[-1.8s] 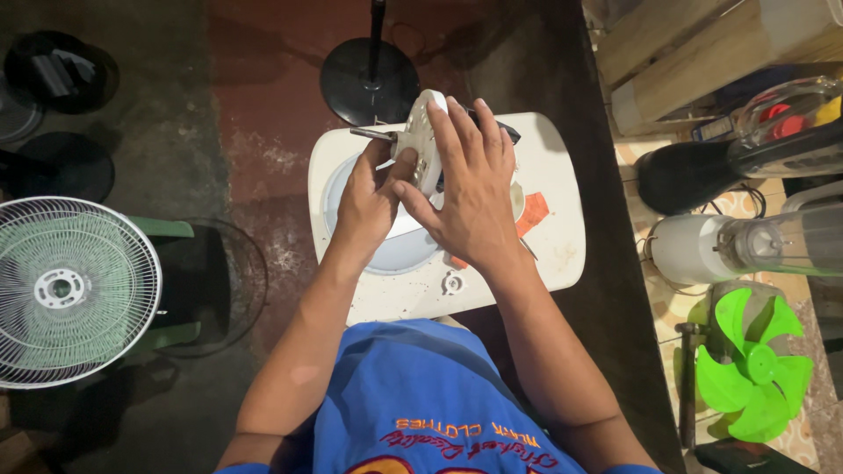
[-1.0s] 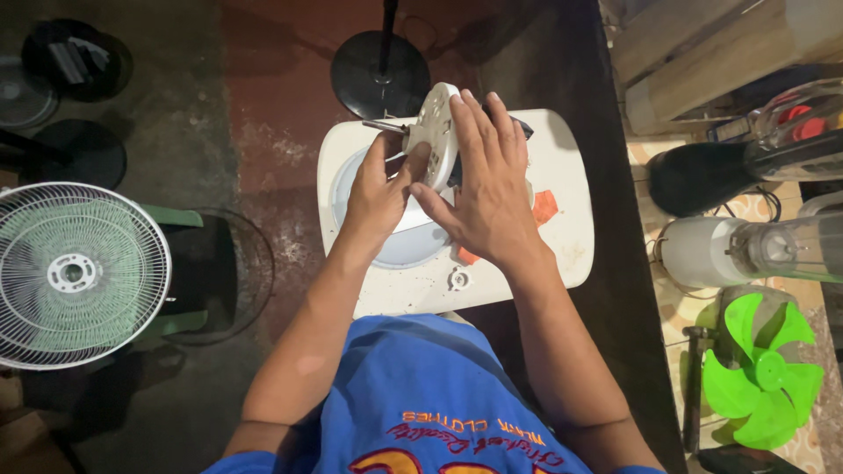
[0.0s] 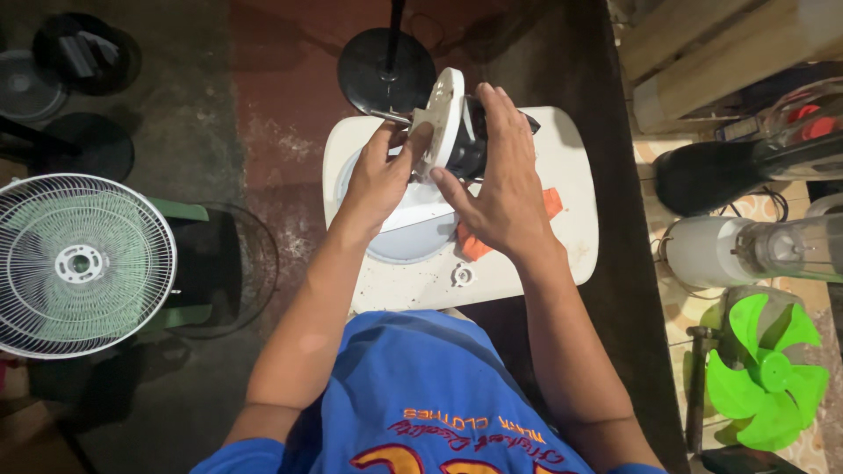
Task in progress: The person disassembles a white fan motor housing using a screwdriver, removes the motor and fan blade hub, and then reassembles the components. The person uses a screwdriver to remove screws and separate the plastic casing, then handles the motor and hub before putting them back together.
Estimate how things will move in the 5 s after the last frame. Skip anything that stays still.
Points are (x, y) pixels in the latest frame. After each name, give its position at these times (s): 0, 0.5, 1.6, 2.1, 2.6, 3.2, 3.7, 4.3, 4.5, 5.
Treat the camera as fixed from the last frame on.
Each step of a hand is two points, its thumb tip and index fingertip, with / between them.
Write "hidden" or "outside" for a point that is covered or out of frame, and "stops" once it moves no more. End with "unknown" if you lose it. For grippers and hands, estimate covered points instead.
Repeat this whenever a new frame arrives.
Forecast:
white round slotted motor cover: (441, 122) (444, 124) (442, 127) (440, 124) (442, 123) (442, 122) (439, 124) (437, 121) (436, 124) (429, 110)
left hand: (421, 131)/(422, 119) (418, 141)/(417, 117) (428, 147)/(421, 115) (427, 143)/(421, 117) (417, 149)/(418, 116) (420, 142)/(424, 119) (412, 144)/(414, 118) (418, 140)/(419, 121) (409, 136)/(407, 110) (409, 114)/(411, 103)
right hand: (436, 179)/(488, 90) (434, 183)/(479, 95) (428, 189)/(471, 96) (427, 184)/(462, 94) (426, 184)/(468, 94) (429, 184)/(469, 96) (429, 184)/(469, 98) (427, 181)/(467, 98) (429, 184)/(469, 96) (469, 180)/(515, 106)

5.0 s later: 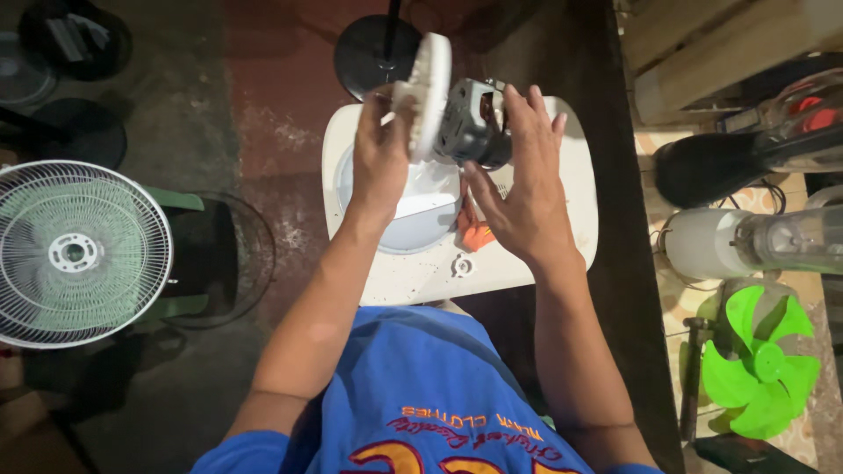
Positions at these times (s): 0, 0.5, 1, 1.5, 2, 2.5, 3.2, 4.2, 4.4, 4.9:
white round slotted motor cover: (425, 99) (354, 125) (471, 236) (553, 227) (712, 247) (835, 278) outside outside (771, 319) (683, 312)
white spray can with purple and teal markings: hidden hidden hidden hidden hidden outside (820, 252) outside outside (727, 384)
left hand: (405, 102)/(407, 91) (344, 138)/(346, 122) (460, 247)/(449, 224) (540, 239)/(534, 212) (698, 260)/(705, 229) (823, 291)/(832, 256) outside/(815, 283) outside (772, 311)/(764, 300) (674, 312)/(673, 285)
right hand: (466, 169)/(512, 93) (498, 171)/(506, 123) (507, 218)/(504, 198) (591, 240)/(593, 222) (762, 275)/(760, 262) outside (820, 235)/(833, 240) outside outside (779, 342)/(754, 280)

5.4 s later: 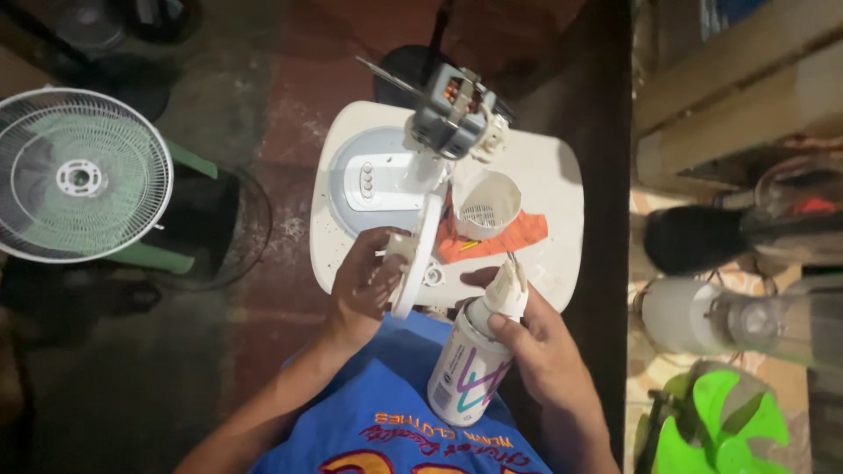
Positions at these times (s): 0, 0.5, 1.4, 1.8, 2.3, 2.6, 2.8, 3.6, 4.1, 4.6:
white round slotted motor cover: (416, 254) (366, 219) (319, 212) (322, 181) (317, 192) (316, 196) (315, 198) (321, 206) stops
white spray can with purple and teal markings: (477, 349) (417, 263) (395, 209) (376, 223) (382, 212) (386, 211) (396, 211) (414, 213) (392, 207) (404, 192)
left hand: (399, 263)/(404, 243) (348, 227)/(352, 211) (309, 222)/(311, 208) (308, 193)/(315, 173) (298, 198)/(314, 186) (300, 200)/(315, 190) (300, 202)/(314, 192) (308, 209)/(319, 197) stops
right hand: (490, 318)/(474, 282) (410, 232)/(402, 207) (384, 167)/(375, 150) (352, 195)/(359, 178) (360, 188)/(368, 176) (366, 188)/(374, 174) (383, 193)/(386, 164) (402, 186)/(402, 167) (376, 186)/(378, 174) (402, 140)/(394, 127)

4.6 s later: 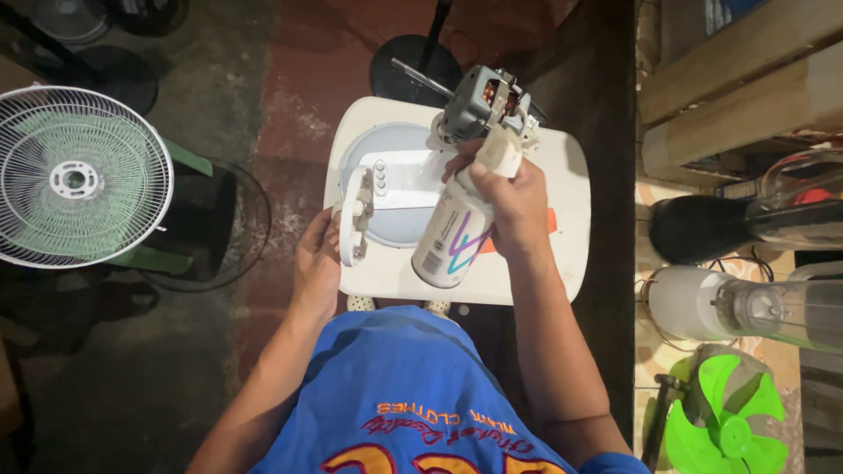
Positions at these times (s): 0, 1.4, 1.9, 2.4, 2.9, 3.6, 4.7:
white round slotted motor cover: (354, 216) (365, 217) (373, 222) (417, 218) (413, 218) (383, 221) (334, 201)
white spray can with purple and teal markings: (460, 220) (506, 223) (516, 267) (516, 257) (540, 222) (476, 237) (426, 200)
left hand: (340, 221)/(350, 209) (354, 222)/(366, 213) (359, 225)/(368, 216) (412, 240)/(413, 207) (407, 238)/(406, 214) (374, 240)/(372, 218) (319, 213)/(329, 201)
right hand: (476, 172)/(464, 154) (538, 187)/(519, 151) (550, 243)/(536, 214) (529, 222)/(513, 203) (555, 168)/(528, 156) (453, 227)/(449, 195) (410, 175)/(431, 158)

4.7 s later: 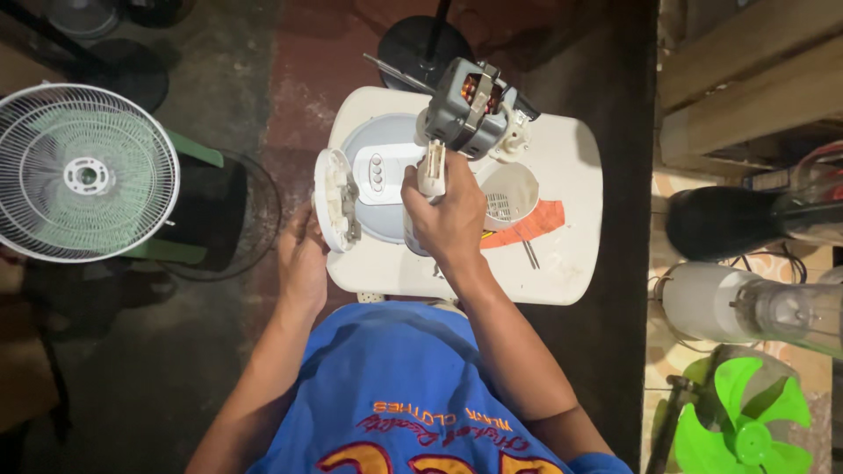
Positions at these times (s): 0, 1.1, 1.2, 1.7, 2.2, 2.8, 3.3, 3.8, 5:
white round slotted motor cover: (335, 199) (487, 235) (501, 227) (496, 224) (470, 233) (451, 239) (420, 246) (430, 247) (305, 92)
white spray can with purple and teal markings: (425, 200) (564, 237) (561, 237) (582, 195) (586, 212) (535, 253) (569, 246) (556, 171) hidden
left hand: (320, 211)/(330, 198) (473, 238)/(481, 227) (490, 234)/(496, 222) (484, 233)/(485, 214) (453, 243)/(461, 221) (434, 249)/(441, 227) (400, 256)/(416, 232) (423, 262)/(422, 235) (287, 105)/(285, 83)
right hand: (409, 174)/(431, 156) (552, 247)/(560, 215) (542, 250)/(552, 218) (577, 187)/(587, 162) (571, 207)/(569, 191) (512, 246)/(507, 233) (553, 225)/(548, 213) (549, 158)/(549, 148) (485, 162)/(513, 104)

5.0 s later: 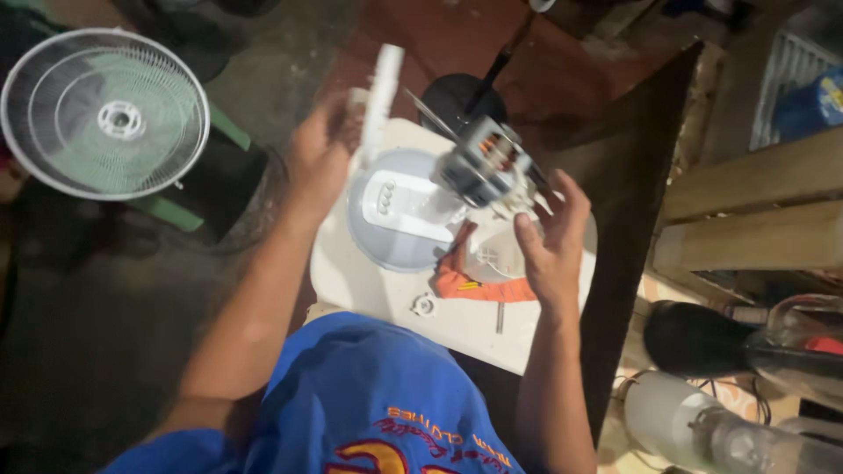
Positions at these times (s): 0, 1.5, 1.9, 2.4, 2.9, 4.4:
white round slotted motor cover: (378, 105) (441, 116) (469, 122) (491, 145) (490, 136) (490, 136)
left hand: (360, 112)/(362, 92) (457, 160)/(466, 138) (458, 169)/(470, 143) (464, 174)/(476, 148) (435, 159)/(449, 136) (430, 243)/(428, 254)
right hand: (520, 217)/(560, 173) (501, 216)/(548, 173) (511, 295)/(510, 292) (444, 312)/(442, 318) (444, 316)/(444, 318) (461, 291)/(466, 282)

